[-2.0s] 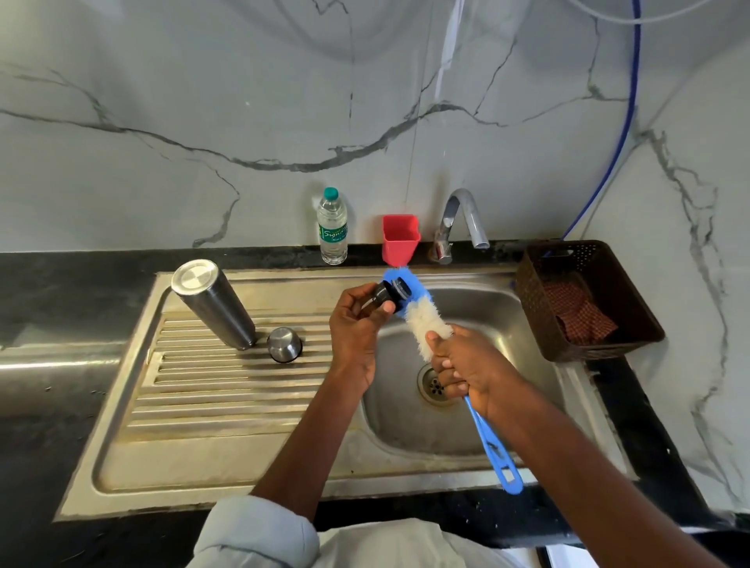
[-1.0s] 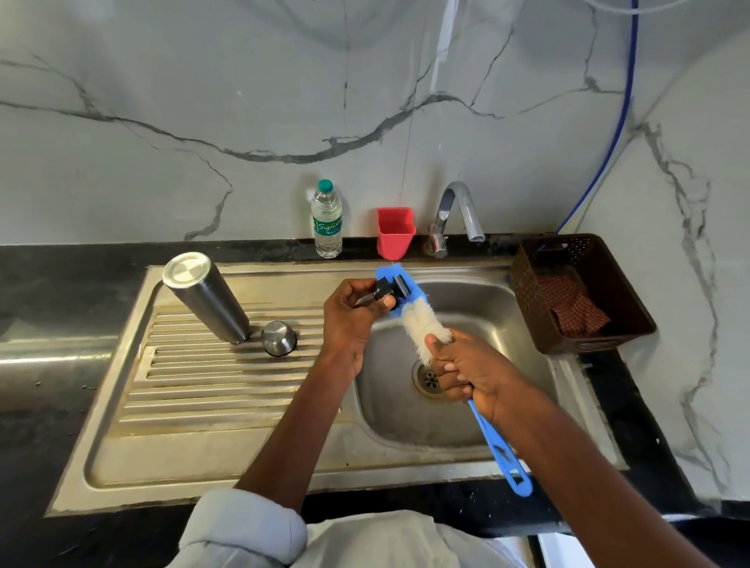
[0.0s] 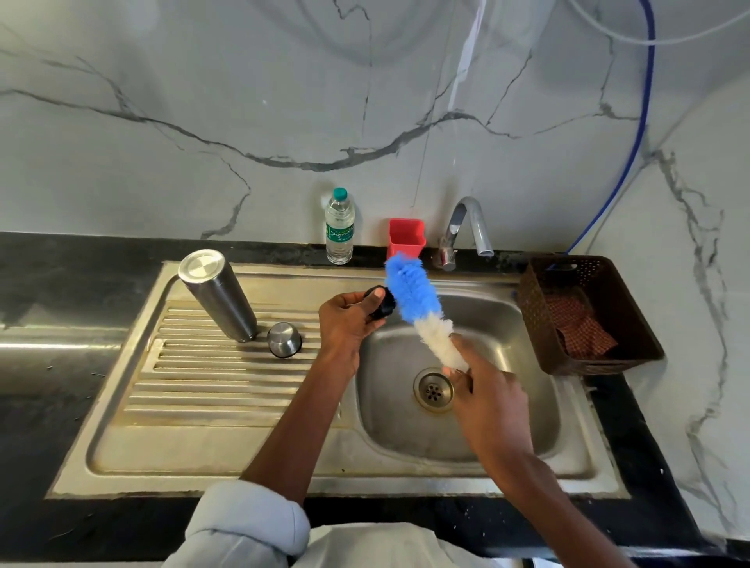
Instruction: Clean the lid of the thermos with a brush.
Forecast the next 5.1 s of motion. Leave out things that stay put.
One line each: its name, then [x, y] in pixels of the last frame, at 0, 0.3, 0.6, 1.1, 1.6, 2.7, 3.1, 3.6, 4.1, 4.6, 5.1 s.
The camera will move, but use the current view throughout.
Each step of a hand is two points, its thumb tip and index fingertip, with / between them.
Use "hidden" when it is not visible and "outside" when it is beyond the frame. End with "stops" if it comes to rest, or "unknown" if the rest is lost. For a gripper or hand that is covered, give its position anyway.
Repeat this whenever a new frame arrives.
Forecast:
blue and white bottle brush: [451, 357] [439, 350] [460, 343] [453, 365] [446, 351] [443, 355] [421, 375] [420, 377] [433, 373] [441, 343] [433, 381]
black thermos stopper lid: [379, 302] [366, 298] [370, 295] [389, 299] [378, 303] [385, 310] [360, 329] [339, 326] [358, 327] [387, 333] [382, 319]
left hand: [382, 294]/[374, 300] [382, 302]/[363, 294] [367, 302]/[358, 291] [388, 306]/[379, 293] [381, 305]/[376, 293] [384, 303]/[394, 308] [360, 308]/[370, 326] [354, 325]/[334, 317] [363, 340]/[358, 318] [383, 347]/[382, 325] [378, 332]/[371, 321]
right hand: [455, 369]/[452, 326] [445, 359]/[428, 318] [448, 340]/[441, 330] [443, 358]/[440, 342] [456, 365]/[438, 314] [441, 360]/[443, 320] [427, 384]/[415, 337] [429, 384]/[409, 336] [440, 383]/[424, 341] [441, 350]/[420, 314] [422, 369]/[419, 360]

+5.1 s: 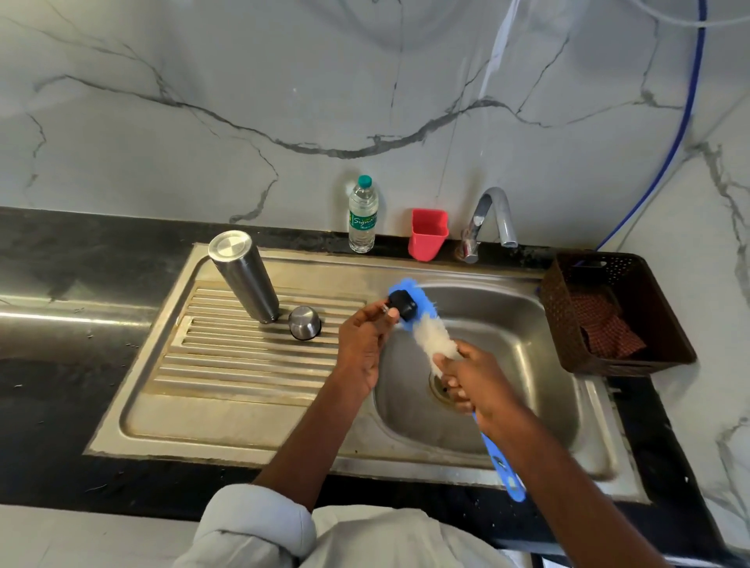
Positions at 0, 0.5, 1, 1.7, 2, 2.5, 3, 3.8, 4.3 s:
blue and white bottle brush: [449, 369] [433, 379] [437, 363] [464, 384] [473, 388] [472, 223] [451, 152] [443, 166] [441, 184]
black thermos stopper lid: [401, 306] [387, 309] [375, 314] [394, 303] [397, 315] [378, 300] [350, 323] hidden hidden
left hand: [396, 318]/[390, 307] [391, 331]/[377, 313] [386, 322]/[365, 314] [390, 315]/[385, 308] [398, 332]/[391, 311] [380, 313]/[377, 294] [349, 323]/[341, 317] [348, 316]/[335, 300] [362, 304]/[351, 277]
right hand: [438, 357]/[436, 348] [428, 368]/[443, 378] [426, 365]/[430, 338] [452, 373]/[449, 375] [472, 394]/[478, 380] [490, 228]/[466, 220] [454, 141]/[443, 147] [444, 151]/[432, 156] [443, 184]/[440, 175]

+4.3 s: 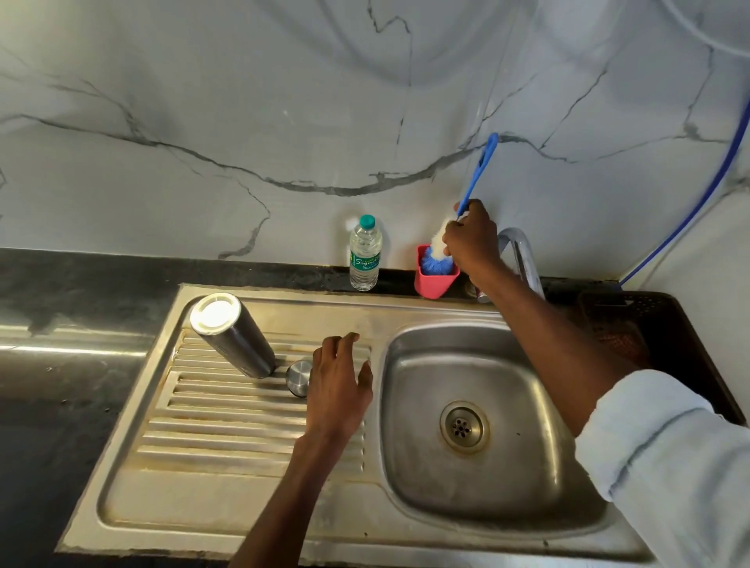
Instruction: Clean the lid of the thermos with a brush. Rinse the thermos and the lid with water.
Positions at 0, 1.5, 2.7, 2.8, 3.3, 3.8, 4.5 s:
steel thermos body: [234, 336] [234, 336] [271, 328] [295, 333] [428, 374] [480, 378] [480, 361]
left hand: [368, 364]/[355, 333] [404, 401]/[404, 388] [241, 381]/[259, 402] [255, 364]/[284, 378] [405, 348]/[397, 342] [491, 330]/[473, 329] [482, 292]/[482, 300]
right hand: [455, 227]/[452, 215] [475, 404]/[468, 399] [245, 330]/[283, 286] [288, 330]/[327, 292] [465, 414]/[474, 387] [474, 388]/[494, 362] [473, 364]/[494, 343]

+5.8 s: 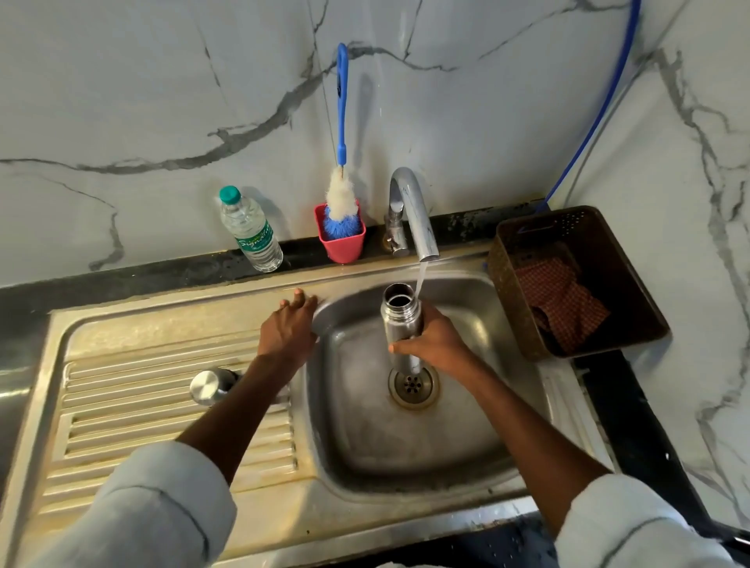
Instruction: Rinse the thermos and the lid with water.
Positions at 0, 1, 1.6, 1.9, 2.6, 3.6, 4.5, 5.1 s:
steel thermos body: [403, 329] [405, 310] [399, 337] [436, 357] [411, 287] [411, 336] [428, 356] [409, 326]
right hand: [393, 350]/[401, 313] [422, 291]/[395, 309] [387, 322]/[400, 313] [412, 345]/[435, 327] [440, 277]/[414, 284] [410, 312]/[407, 321] [408, 367]/[432, 325] [395, 348]/[418, 308]

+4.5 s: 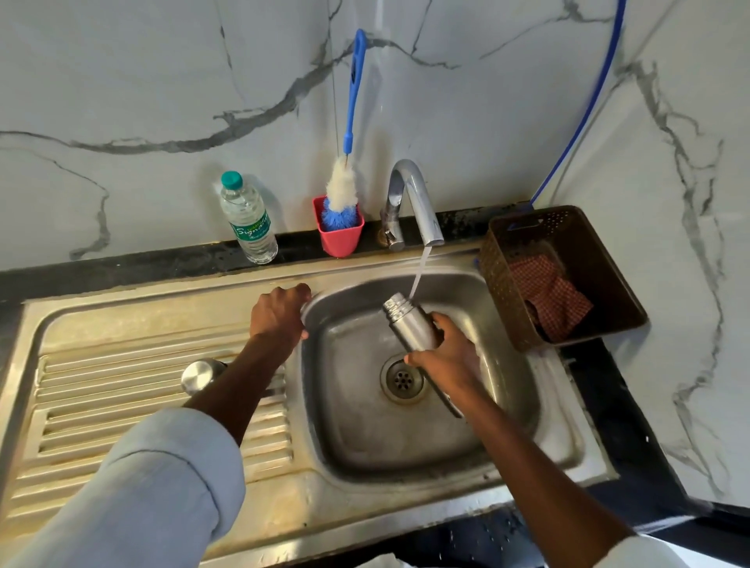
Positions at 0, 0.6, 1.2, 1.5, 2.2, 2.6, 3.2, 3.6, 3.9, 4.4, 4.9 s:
steel thermos body: [424, 345] [406, 317] [411, 304] [401, 318] [409, 343] [440, 310] [453, 308] [442, 306] [409, 337] [415, 342] [400, 339]
left hand: [307, 334]/[305, 294] [305, 328]/[305, 293] [307, 330]/[305, 294] [308, 333]/[306, 295] [307, 335]/[307, 297] [326, 313]/[321, 291] [388, 284]/[395, 220] [359, 325]/[362, 283] [420, 385]/[399, 317] [447, 355]/[407, 291] [289, 386]/[288, 376]
right hand: [406, 356]/[428, 315] [392, 337]/[414, 299] [392, 326]/[415, 290] [390, 332]/[407, 296] [428, 315]/[413, 328] [436, 303]/[406, 323] [444, 302]/[415, 323] [437, 303]/[410, 324] [408, 321]/[383, 352] [401, 382]/[415, 315] [374, 373]/[413, 323]

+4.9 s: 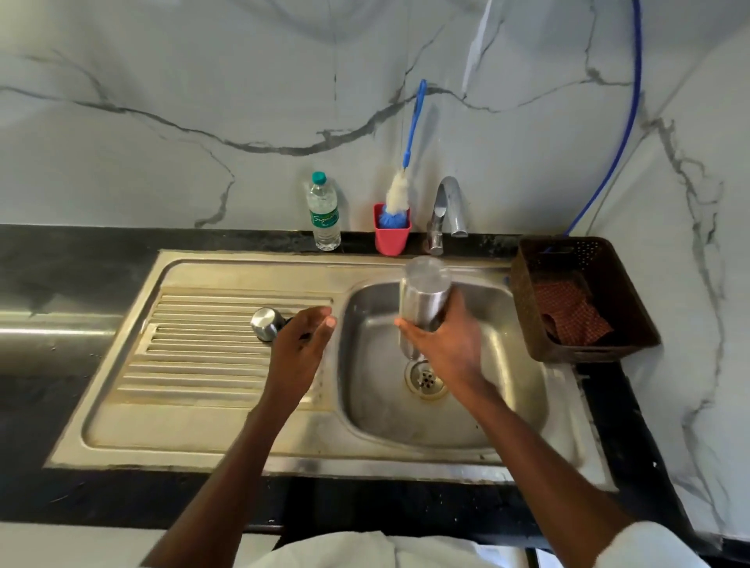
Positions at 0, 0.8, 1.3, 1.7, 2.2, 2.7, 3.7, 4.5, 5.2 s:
steel thermos body: [421, 305] [189, 277] [152, 287] [156, 288] [154, 294] stops
steel thermos cup lid: [267, 324] [267, 324] [267, 324] [267, 324] [267, 324] [255, 326] [459, 290] [446, 281] [452, 293]
left hand: [330, 320]/[331, 316] [143, 361]/[139, 348] [139, 360]/[145, 345] [140, 358]/[143, 343] [171, 354]/[176, 341] [246, 370]/[244, 336] [398, 272]/[403, 272] [431, 241]/[436, 246] [359, 291]/[366, 271]
right hand: [395, 323]/[432, 293] [146, 302]/[184, 262] [109, 313]/[150, 270] [110, 317]/[157, 275] [220, 325]/[226, 291] [253, 329]/[246, 327] [436, 293]/[463, 279] [428, 292]/[451, 265] [434, 307]/[450, 277]

